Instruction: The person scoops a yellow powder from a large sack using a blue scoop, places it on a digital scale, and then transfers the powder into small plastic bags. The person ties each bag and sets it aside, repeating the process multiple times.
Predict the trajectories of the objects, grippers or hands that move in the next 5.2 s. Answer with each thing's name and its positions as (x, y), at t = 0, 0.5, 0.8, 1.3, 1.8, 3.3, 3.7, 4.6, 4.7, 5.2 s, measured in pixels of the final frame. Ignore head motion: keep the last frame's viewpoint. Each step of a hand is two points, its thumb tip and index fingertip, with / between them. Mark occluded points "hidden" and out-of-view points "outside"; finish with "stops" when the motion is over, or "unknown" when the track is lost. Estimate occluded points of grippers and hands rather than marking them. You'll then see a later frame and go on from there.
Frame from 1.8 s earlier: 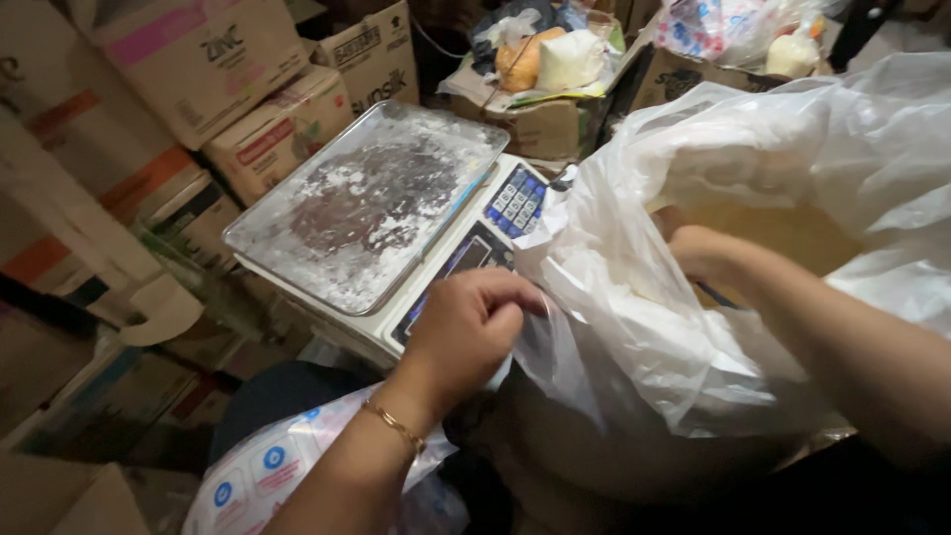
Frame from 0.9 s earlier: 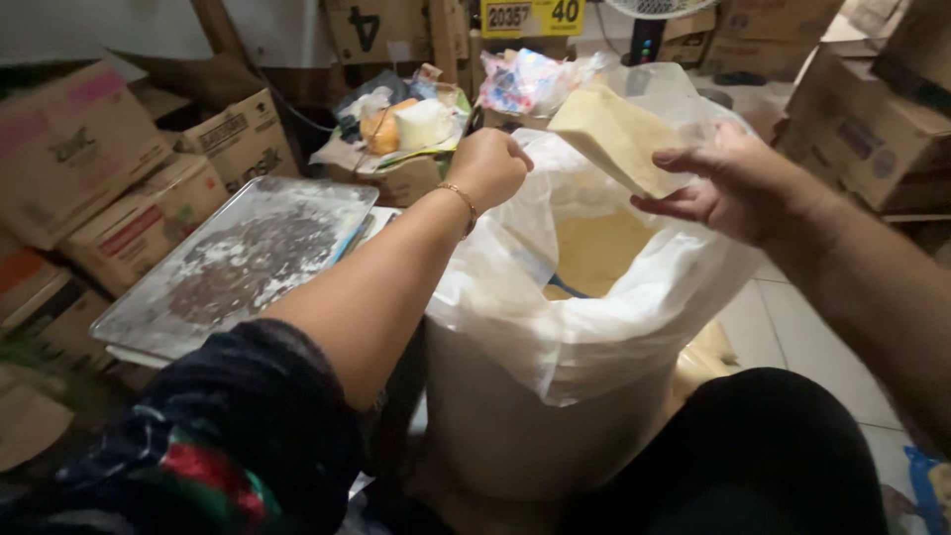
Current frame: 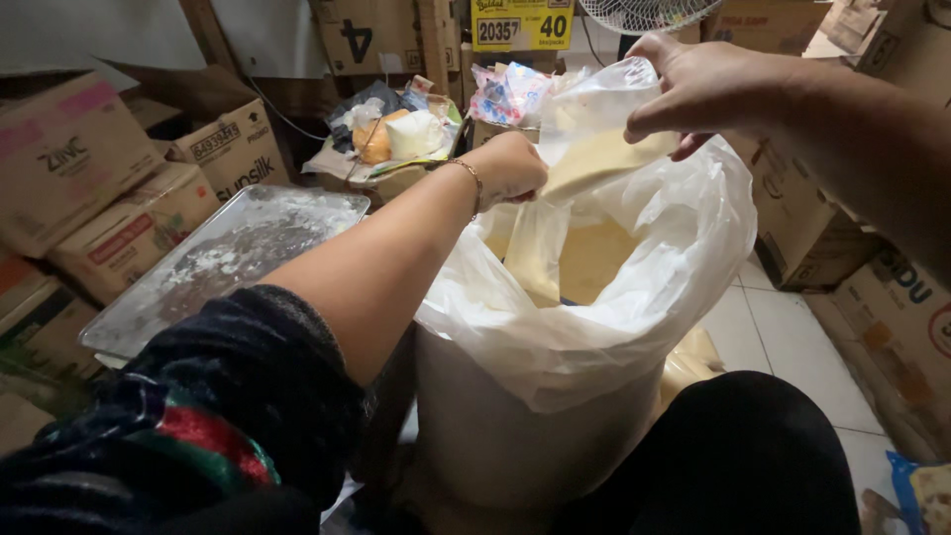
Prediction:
small clear plastic bag: (535, 253) (517, 243) (506, 245) (554, 225) (577, 176) (234, 276) (229, 284) stops
clear plastic measuring jug: (600, 131) (609, 116) (578, 212) (577, 231) (576, 249) (576, 249) (576, 249) (576, 249) (576, 249) hidden
blue plastic scoop: (568, 302) (568, 302) (568, 302) (568, 302) (568, 302) hidden hidden hidden hidden (540, 262)
left hand: (544, 179)/(540, 187) (522, 172)/(516, 186) (514, 169)/(514, 183) (514, 144)/(525, 147) (534, 207)/(529, 192) (225, 323)/(189, 277) (348, 277)/(284, 203) (540, 404)/(513, 311) (540, 406)/(514, 315) (522, 406)/(493, 319)
right hand: (626, 137)/(629, 60) (634, 130)/(646, 51) (603, 243)/(580, 170) (556, 142)/(574, 162) (577, 78)/(607, 104) (278, 232)/(289, 251) (498, 201)/(498, 196) (558, 292)/(560, 290) (555, 298)/(558, 293) (570, 268)/(574, 270)

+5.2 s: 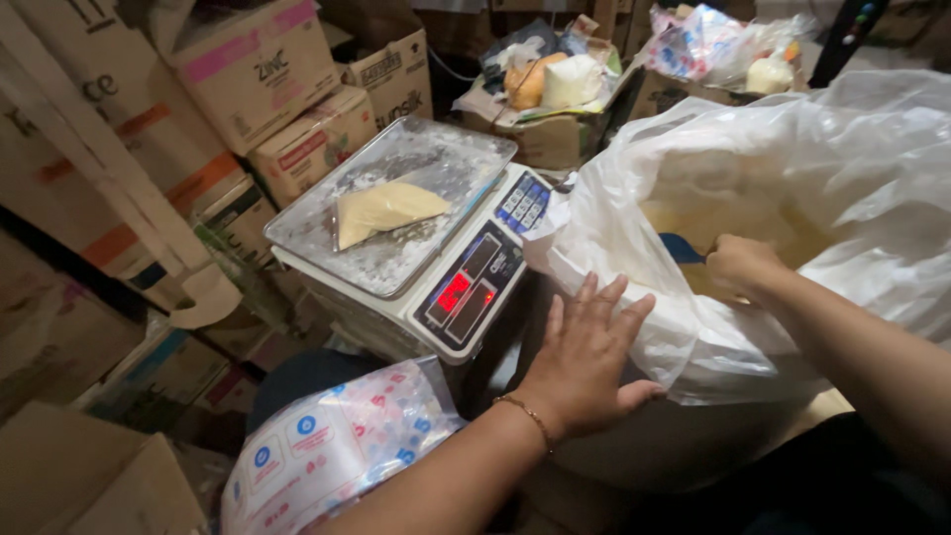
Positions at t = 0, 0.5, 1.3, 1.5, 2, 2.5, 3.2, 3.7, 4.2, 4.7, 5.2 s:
blue plastic scoop: (679, 250) (696, 181) (464, 177) (455, 184) (479, 162) (727, 199) (661, 242) (661, 249) (684, 210) (536, 148) (439, 172)
left hand: (659, 394)/(646, 298) (658, 391)/(638, 293) (616, 383)/(577, 294) (603, 379)/(566, 294) (606, 380)/(568, 292) (668, 386)/(643, 301) (660, 383)/(642, 301) (651, 377)/(631, 296) (653, 373)/(634, 288) (637, 378)/(606, 295) (604, 371)/(570, 297)
right hand: (717, 263)/(718, 266) (760, 211)/(753, 218) (525, 164)/(528, 174) (506, 160)/(518, 158) (548, 148)/(555, 154) (820, 208)/(805, 225) (703, 273)/(704, 265) (690, 274)/(695, 270) (743, 245)/(730, 255) (606, 162)/(598, 176) (486, 167)/(496, 165)

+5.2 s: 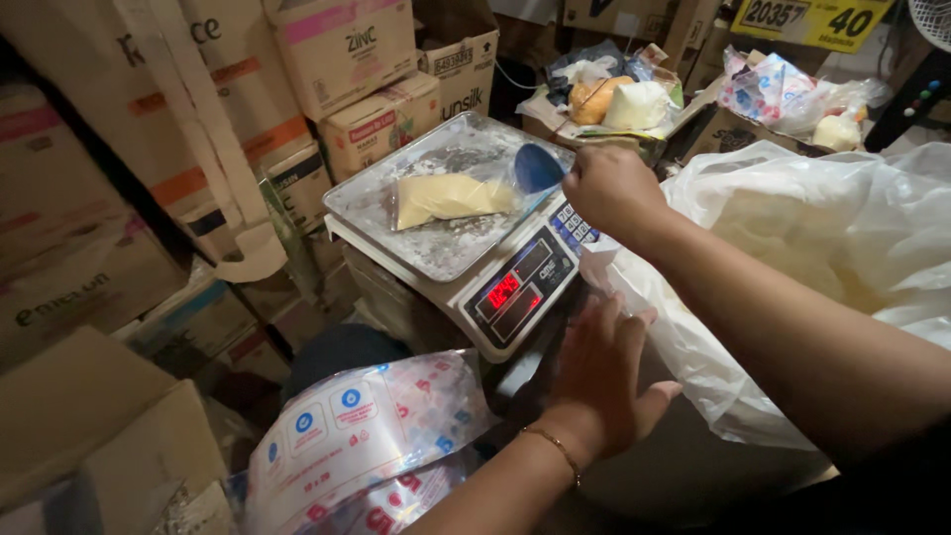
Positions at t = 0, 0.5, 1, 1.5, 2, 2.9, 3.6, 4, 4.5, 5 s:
small clear plastic bag: (450, 198) (450, 198) (450, 198) (450, 198) (450, 198) (450, 198) (506, 132) (732, 193) (775, 277) (754, 303)
blue plastic scoop: (538, 168) (781, 188) (736, 280) (720, 293) (720, 271) hidden hidden hidden hidden hidden
left hand: (670, 391)/(648, 312) (693, 406)/(674, 322) (703, 421)/(687, 335) (691, 421)/(677, 337) (682, 416)/(668, 333) (506, 240)/(463, 180) (468, 230)/(421, 176) (668, 146)/(645, 82) (752, 236)/(733, 219) (768, 227)/(749, 207)
right hand: (574, 171)/(581, 172) (849, 232)/(823, 236) (794, 306)/(791, 312) (749, 312)/(746, 304) (779, 295)/(767, 301) (563, 180)/(557, 175) (538, 30)/(533, 48) (779, 55)/(770, 76) (829, 252)/(821, 253) (838, 257)/(828, 257)

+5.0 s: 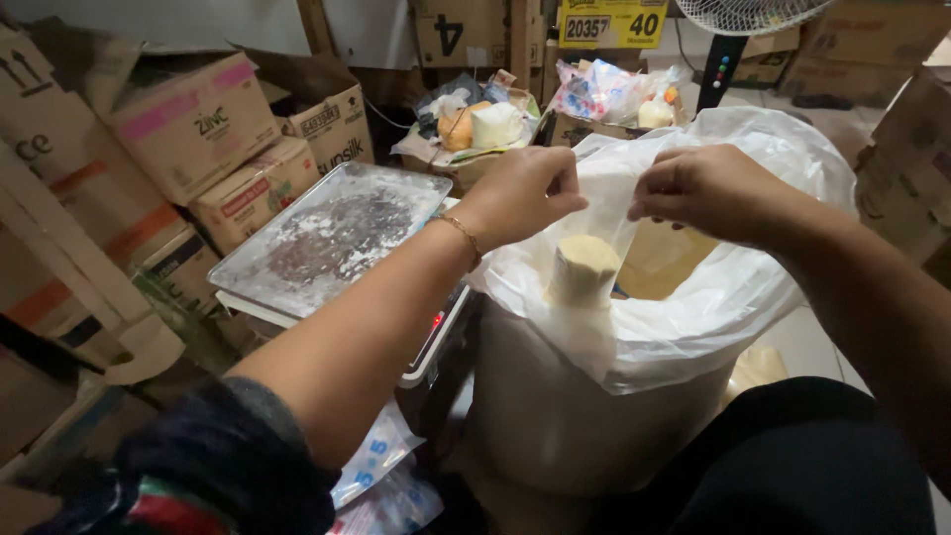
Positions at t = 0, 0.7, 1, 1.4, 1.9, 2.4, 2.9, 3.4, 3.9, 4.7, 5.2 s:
small clear plastic bag: (584, 267) (606, 252) (602, 281) (599, 291) (632, 266) (615, 268) (615, 267) (615, 265) (614, 263) (602, 285) (691, 118)
left hand: (582, 202)/(564, 189) (635, 182)/(623, 175) (637, 219)/(619, 197) (658, 262)/(661, 251) (642, 245)/(638, 260) (664, 179)/(670, 183) (637, 250)/(647, 252) (667, 222)/(666, 240) (647, 241)/(646, 189) (636, 263)/(646, 256) (690, 108)/(676, 104)
right hand: (639, 213)/(636, 215) (661, 202)/(662, 161) (614, 241)/(606, 243) (600, 231)/(608, 236) (662, 215)/(655, 212) (632, 252)/(621, 215) (625, 264)/(613, 269) (595, 244)/(593, 238) (617, 205)/(609, 219) (658, 254)/(669, 258) (704, 141)/(691, 162)

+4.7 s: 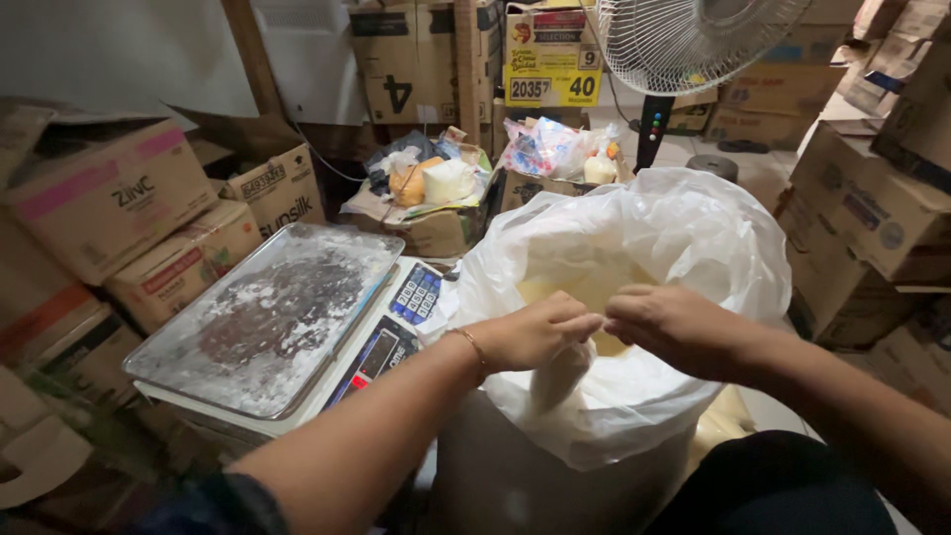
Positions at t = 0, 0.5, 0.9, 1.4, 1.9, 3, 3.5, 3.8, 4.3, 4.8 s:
small clear plastic bag: (560, 372) (626, 214) (641, 318) (549, 372) (564, 377) (576, 384) (582, 377) (572, 382) stops
left hand: (593, 342)/(602, 332) (625, 192)/(613, 187) (617, 227)/(620, 226) (540, 301)/(549, 305) (556, 318)/(554, 316) (587, 320)/(575, 300) (593, 315)/(582, 309) (579, 317)/(565, 307) (572, 320)/(553, 308) (569, 319)/(559, 303)
right hand: (613, 330)/(624, 332) (643, 229)/(632, 249) (633, 255)/(604, 242) (571, 319)/(570, 313) (566, 321)/(572, 322) (594, 331)/(590, 325) (598, 329)/(604, 329) (588, 330)/(592, 331) (582, 334)/(589, 337) (577, 331)/(591, 337)

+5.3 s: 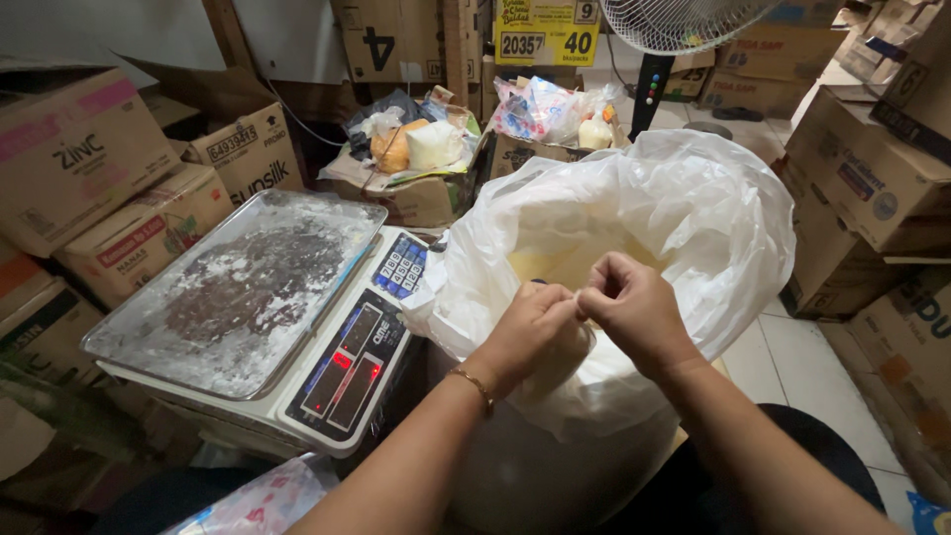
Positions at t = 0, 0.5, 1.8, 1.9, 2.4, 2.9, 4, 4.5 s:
small clear plastic bag: (559, 358) (563, 361) (569, 356) (569, 356) (572, 349) (568, 332) (571, 335) (681, 346)
left hand: (570, 306)/(578, 316) (569, 315)/(572, 313) (583, 322)/(571, 313) (587, 323)/(570, 313) (583, 320)/(569, 317) (586, 329)/(562, 299) (593, 367)/(575, 314) (656, 368)/(695, 289)
right hand: (583, 289)/(593, 293) (579, 299)/(578, 319) (592, 303)/(591, 326) (587, 306)/(591, 329) (590, 311)/(589, 318) (593, 318)/(590, 329) (620, 288)/(622, 312) (701, 293)/(648, 318)

